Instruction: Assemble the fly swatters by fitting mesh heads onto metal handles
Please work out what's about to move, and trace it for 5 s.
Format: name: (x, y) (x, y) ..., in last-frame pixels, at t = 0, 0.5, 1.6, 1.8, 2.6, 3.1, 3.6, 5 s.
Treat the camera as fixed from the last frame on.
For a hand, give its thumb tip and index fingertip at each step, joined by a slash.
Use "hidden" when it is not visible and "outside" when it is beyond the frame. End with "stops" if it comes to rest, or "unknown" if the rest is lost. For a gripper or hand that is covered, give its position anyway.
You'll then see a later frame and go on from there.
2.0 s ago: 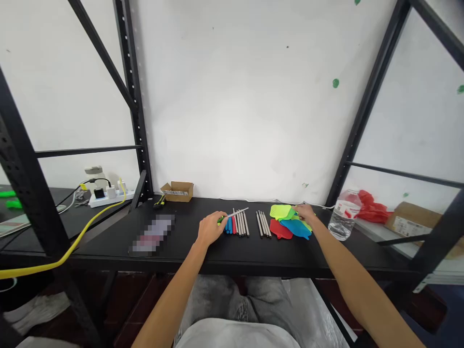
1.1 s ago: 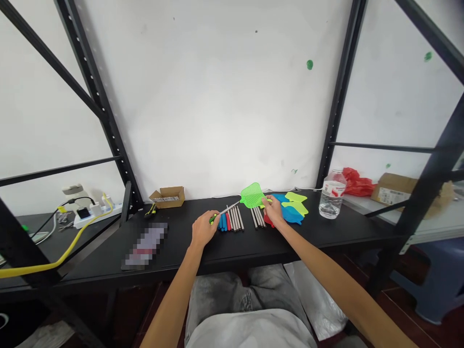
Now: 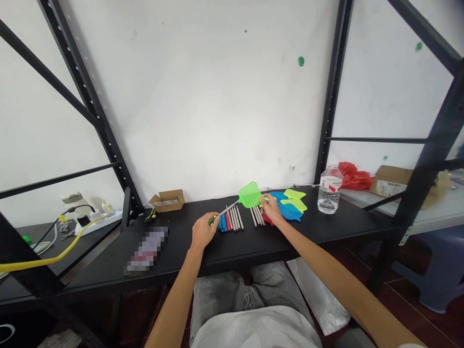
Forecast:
green mesh swatter head: (249, 194) (251, 198) (248, 201) (247, 201) (203, 205) stops
metal handle with green grip: (218, 217) (218, 219) (218, 220) (219, 221) (194, 219) (191, 225) stops
yellow handle grip: hidden hidden hidden hidden (208, 227) (208, 224) (208, 220) (216, 216)
metal rod: hidden hidden hidden hidden hidden hidden (252, 216) (237, 207)
left hand: (218, 217)/(220, 216) (221, 218)/(220, 219) (220, 220)/(221, 219) (220, 220)/(221, 219) (197, 224)/(197, 221) (213, 222)/(212, 218) (211, 220)/(211, 216) (214, 218)/(219, 213)
right hand: (259, 197)/(261, 199) (255, 202)/(256, 198) (251, 208)/(250, 201) (251, 209)/(250, 202) (258, 206)/(256, 207) (256, 213)/(255, 210) (251, 216)/(253, 215) (239, 205)/(236, 206)

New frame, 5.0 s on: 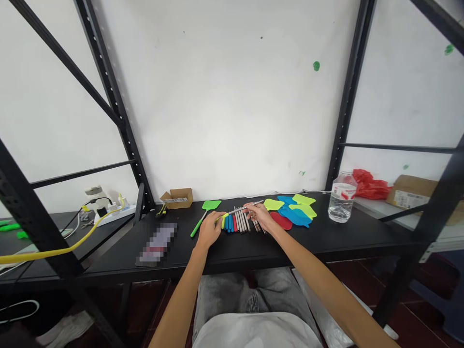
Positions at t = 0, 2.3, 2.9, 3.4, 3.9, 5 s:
yellow mesh swatter head: (273, 204) (266, 210) (267, 203) (265, 205) (263, 206) (215, 203)
metal rod: (245, 208) (240, 207) (242, 209) (243, 210) (243, 213) (208, 214)
left hand: (222, 217)/(227, 213) (222, 217)/(227, 214) (222, 218)/(228, 213) (223, 219)/(230, 214) (225, 220)/(231, 216) (208, 221)/(211, 216)
right hand: (247, 206)/(244, 207) (258, 210)/(266, 204) (266, 195)/(271, 195) (265, 194)/(269, 195) (263, 196)/(266, 194) (260, 208)/(260, 209)

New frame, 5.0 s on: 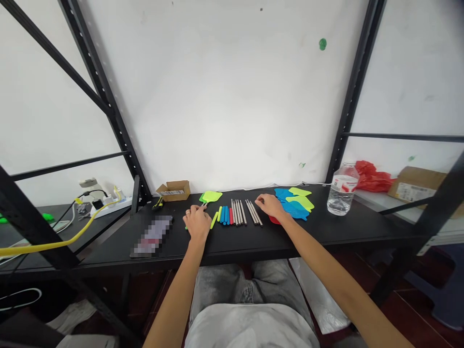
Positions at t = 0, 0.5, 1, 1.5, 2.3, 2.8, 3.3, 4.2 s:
yellow mesh swatter head: (302, 201) (302, 201) (302, 201) (302, 201) (302, 201) (300, 199) (298, 192) (259, 187)
yellow handle grip: (214, 219) (215, 216) (216, 212) (222, 210) (229, 212) (224, 205) stops
metal rod: (256, 212) (255, 213) (258, 202) (245, 199) (244, 205) (237, 195) (235, 196) (240, 198)
left hand: (204, 214)/(207, 209) (216, 217)/(218, 210) (214, 214)/(216, 207) (219, 212)/(223, 210) (223, 215)/(228, 210) (218, 210)/(223, 205) stops
right hand: (257, 201)/(257, 202) (253, 210)/(257, 212) (256, 192)/(255, 199) (254, 194)/(250, 196) (243, 207)/(237, 206) (298, 197)/(306, 194) (301, 179)/(304, 182) (265, 184)/(264, 184)

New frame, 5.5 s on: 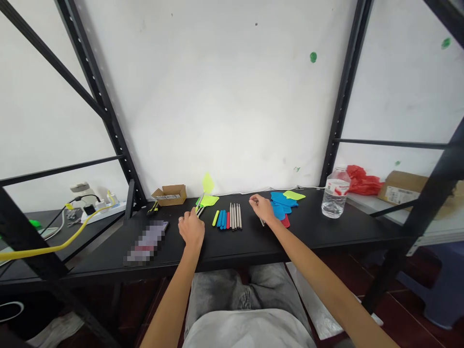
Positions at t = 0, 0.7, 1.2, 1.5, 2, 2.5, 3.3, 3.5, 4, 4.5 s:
yellow mesh swatter head: (208, 183) (217, 200) stops
yellow mesh swatter head: (294, 195) (294, 195) (294, 195) (294, 195) (294, 195) (294, 195) (292, 195) (285, 203) (285, 205) (271, 198)
yellow handle grip: (196, 210) hidden hidden hidden (192, 230) stops
yellow handle grip: (215, 217) (215, 217) (216, 216) (215, 211) (226, 211) (229, 213) (225, 210) (224, 211) (225, 209) (229, 213)
metal rod: (202, 200) (206, 209) (206, 209) (206, 209) hidden hidden hidden hidden hidden hidden
metal rod: (260, 217) (260, 217) (256, 210) (255, 210) (247, 199) (246, 201) (241, 196) (240, 195) (240, 195) (248, 204)
left hand: (195, 217)/(195, 208) (210, 217)/(211, 216) (214, 220)/(212, 223) (211, 217)/(210, 219) (219, 216)/(221, 215) (221, 217)/(222, 216) stops
right hand: (251, 200)/(250, 200) (255, 208)/(257, 207) (256, 212)/(258, 210) (255, 210)/(255, 209) (253, 194)/(258, 194) (245, 200)/(248, 199) (289, 197)/(291, 197) (288, 197)/(294, 195) (287, 197)/(290, 200) (278, 189)/(278, 193)

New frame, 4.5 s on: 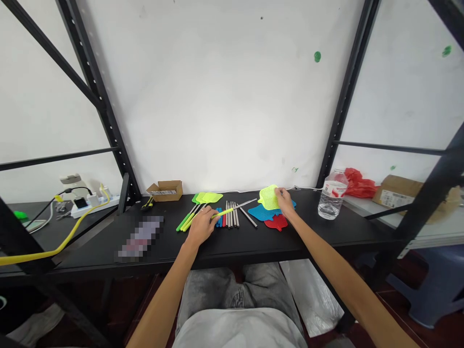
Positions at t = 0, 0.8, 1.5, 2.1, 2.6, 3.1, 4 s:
yellow mesh swatter head: (269, 197) (269, 198) (268, 198) (269, 195) (264, 198) (262, 199) (257, 202)
metal rod: (246, 203) (246, 205) (246, 208) (243, 202) (242, 202) (242, 202) (237, 211)

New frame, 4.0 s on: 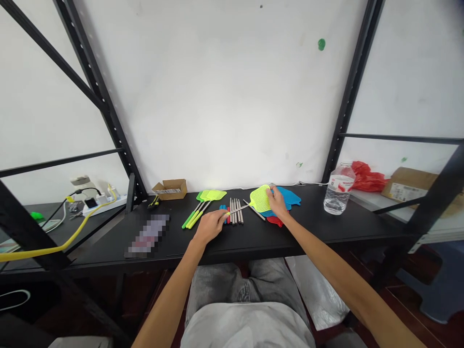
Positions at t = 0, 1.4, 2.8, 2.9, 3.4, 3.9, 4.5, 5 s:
yellow mesh swatter head: (260, 198) (225, 196) stops
blue handle grip: hidden (221, 211) (231, 209) (231, 210) (231, 209) (230, 209) (224, 206) (224, 205)
metal rod: (241, 208) (215, 204) (215, 204) (215, 204) (215, 204) (215, 204) hidden hidden
metal rod: (254, 211) (249, 205) (259, 198) (259, 198) (252, 200) (249, 201) (242, 198) (243, 198)
left hand: (226, 215)/(229, 213) (226, 215)/(218, 220) (223, 215)/(221, 213) (223, 215)/(221, 213) (223, 213)/(224, 211) (222, 213)/(224, 211) (220, 210)/(220, 209) (219, 210)/(219, 209)
right hand: (268, 189)/(266, 192) (254, 211)/(260, 214) (259, 196)/(254, 199) (258, 196)/(253, 199) (260, 195)/(257, 195) (258, 197)/(257, 201) (259, 207)/(259, 199) (261, 202)/(266, 197)

